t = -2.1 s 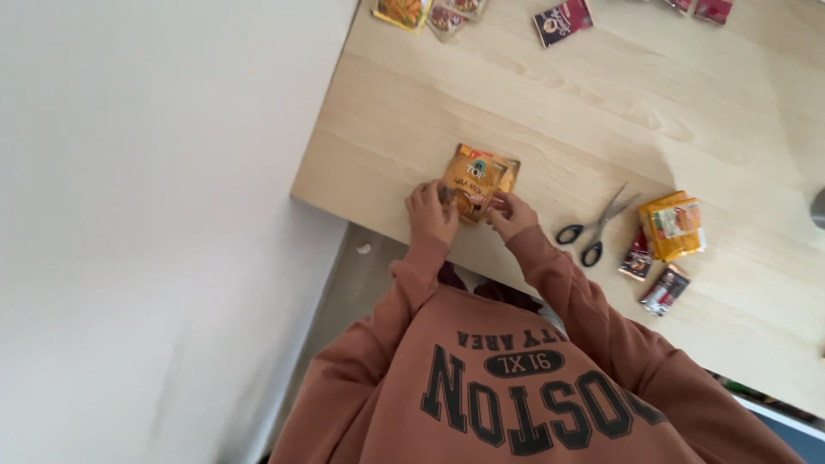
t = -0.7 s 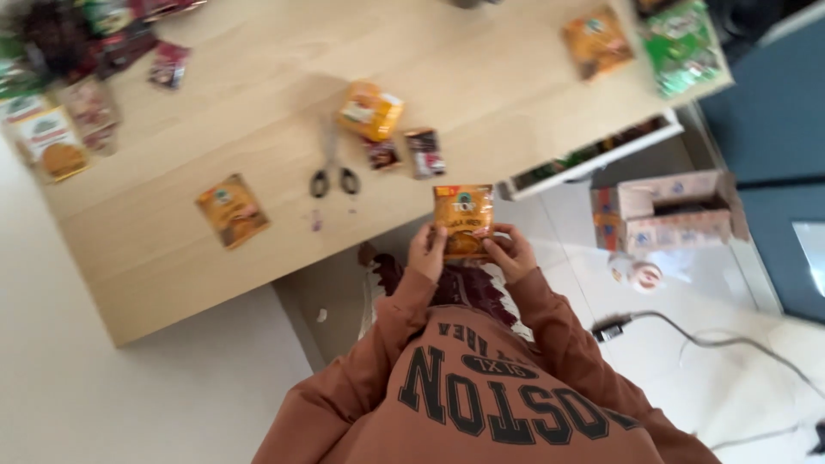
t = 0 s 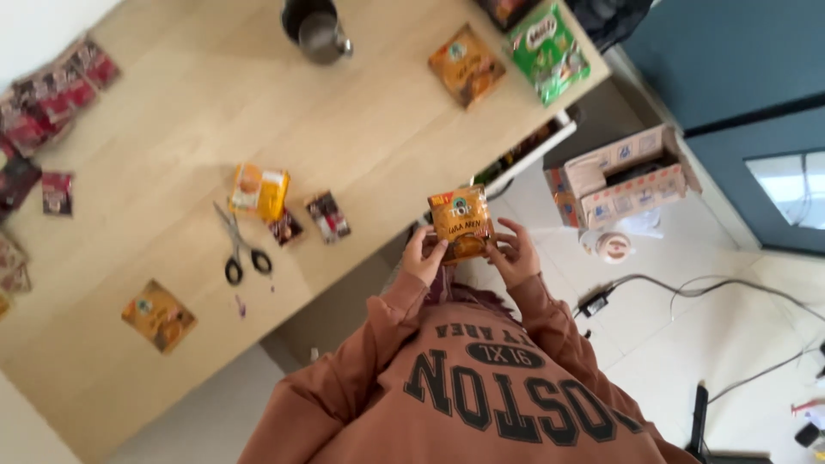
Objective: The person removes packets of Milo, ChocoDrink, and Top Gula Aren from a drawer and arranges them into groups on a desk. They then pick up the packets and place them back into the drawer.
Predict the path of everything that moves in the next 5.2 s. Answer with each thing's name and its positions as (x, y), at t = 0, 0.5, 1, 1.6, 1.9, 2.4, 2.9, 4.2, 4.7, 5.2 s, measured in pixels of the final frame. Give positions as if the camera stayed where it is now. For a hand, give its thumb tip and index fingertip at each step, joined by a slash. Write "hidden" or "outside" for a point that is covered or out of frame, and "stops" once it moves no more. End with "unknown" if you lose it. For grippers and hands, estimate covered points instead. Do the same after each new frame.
orange Top Gula Aren packet: (462, 222) (483, 121) (480, 54) (481, 36) (468, 41) stops
orange Top Gula Aren packet: (160, 316) (160, 316) (160, 316) (160, 316) (160, 316) (160, 316) (160, 316) (160, 316) (173, 287) (145, 304)
left hand: (444, 239)/(440, 230) (471, 150)/(461, 136) (478, 82)/(463, 58) (494, 70)/(480, 33) (501, 97)/(478, 75) (445, 220)/(424, 215) (359, 335)/(342, 335) (177, 315)/(167, 309) (188, 298)/(188, 289) (154, 304)/(156, 300)
right hand: (489, 245)/(497, 222) (513, 134)/(511, 107) (511, 81)/(503, 46) (517, 81)/(504, 49) (532, 59)/(520, 50) (455, 185)/(443, 183) (367, 304)/(357, 303) (178, 289)/(174, 276) (189, 284)/(197, 263) (170, 301)/(175, 293)

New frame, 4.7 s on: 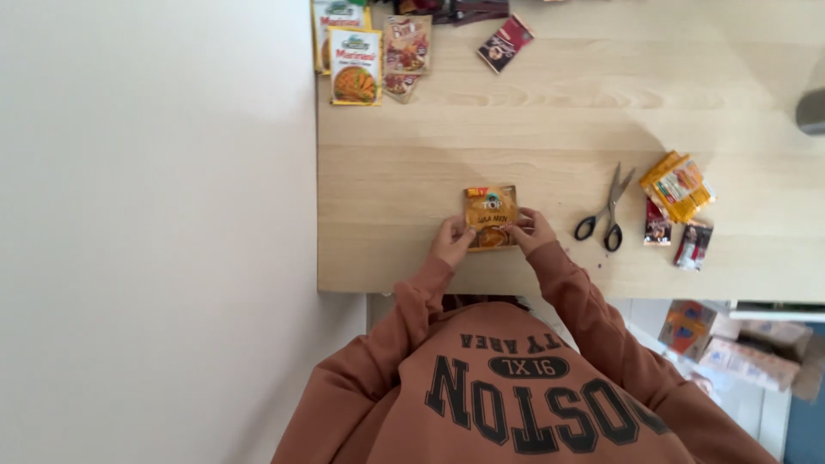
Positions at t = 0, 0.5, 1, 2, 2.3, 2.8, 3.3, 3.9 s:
orange Top Gula Aren packet: (491, 217) (505, 229) (614, 299) (740, 368) (783, 317) (794, 239) (822, 209) (822, 209)
white desk drawer: (777, 309) (777, 309) (777, 309) (777, 309) (777, 309) (777, 309) (777, 309) (738, 293)
left hand: (473, 229)/(464, 217) (489, 227)/(484, 221) (617, 302)/(614, 295) (788, 384)/(787, 371) outside outside outside/(824, 304) (722, 295)/(699, 281)
right hand: (510, 226)/(521, 209) (530, 244)/(529, 237) (672, 345)/(666, 332) outside outside outside outside outside

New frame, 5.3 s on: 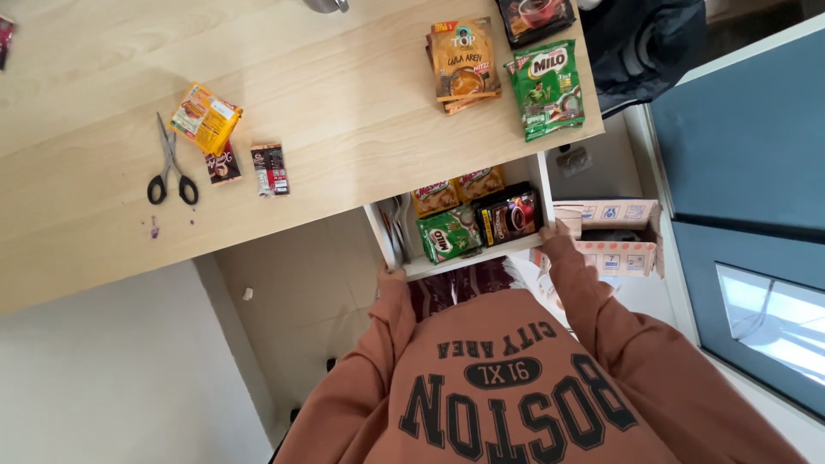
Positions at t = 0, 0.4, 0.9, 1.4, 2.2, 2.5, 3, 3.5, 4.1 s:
white desk drawer: (464, 219) (494, 208) stops
green Milo packet: (548, 89) (548, 89) (548, 89) (548, 89) (626, 61) (633, 56) (654, 142) (530, 245) (528, 234)
left hand: (400, 261)/(396, 250) (393, 252)/(381, 239) (453, 255)/(452, 241) (496, 229)/(492, 219) (573, 228)/(570, 218) (571, 225)/(569, 218) (560, 238)/(554, 229) (497, 256)/(489, 248) (495, 247)/(487, 242)
right hand: (537, 221)/(546, 206) (519, 221)/(528, 185) (506, 226)/(507, 199) (614, 177)/(618, 156) (622, 99)/(625, 85) (640, 80)/(647, 60) (671, 151)/(657, 140) (540, 213)/(530, 207) (537, 209)/(524, 203)

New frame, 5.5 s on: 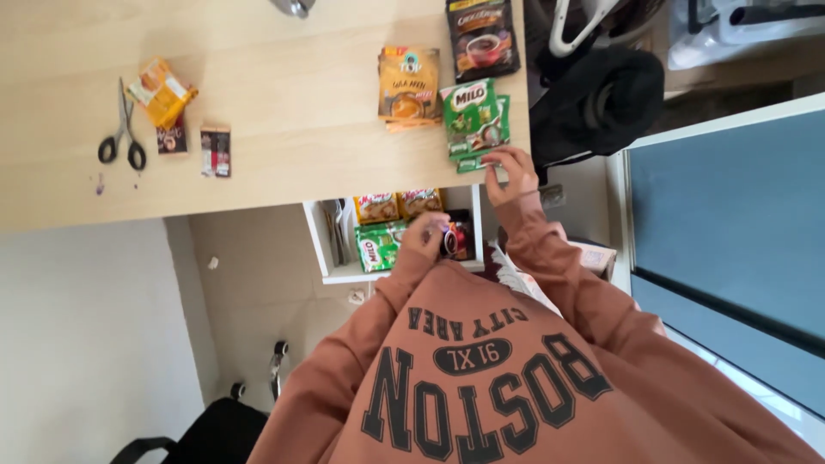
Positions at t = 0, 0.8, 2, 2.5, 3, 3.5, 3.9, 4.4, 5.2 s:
green Milo packet: (472, 117) (465, 104) (517, 199) (423, 252) (355, 269) (352, 267) (351, 270) (360, 248) (360, 248)
left hand: (440, 226)/(446, 218) (456, 171)/(464, 127) (488, 257)/(482, 240) (426, 298)/(422, 291) (367, 311)/(350, 294) (375, 300)/(354, 276) (374, 302)/(350, 279) (366, 298)/(359, 280) (450, 195)/(451, 177)
right hand: (490, 168)/(487, 158) (474, 157)/(503, 136) (544, 221)/(538, 205) (452, 250)/(441, 241) (373, 258)/(365, 249) (381, 289)/(354, 277) (382, 294)/(359, 279) (412, 293)/(406, 281) (487, 161)/(480, 152)

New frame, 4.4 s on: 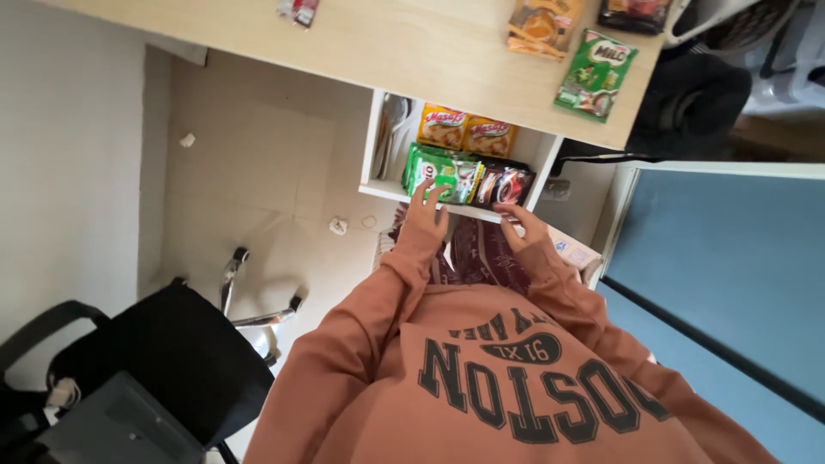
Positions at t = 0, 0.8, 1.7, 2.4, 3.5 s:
dark ChocoDrink packet: (633, 9) (633, 9) outside outside (600, 7)
left hand: (444, 209)/(444, 187) (589, 133)/(599, 114) (607, 57)/(621, 16) (600, 26)/outside (623, 40)/(624, 6)
right hand: (502, 218)/(496, 205) (632, 114)/(628, 102) (624, 27)/(631, 18) (626, 54)/(633, 36) (641, 44)/(639, 37)

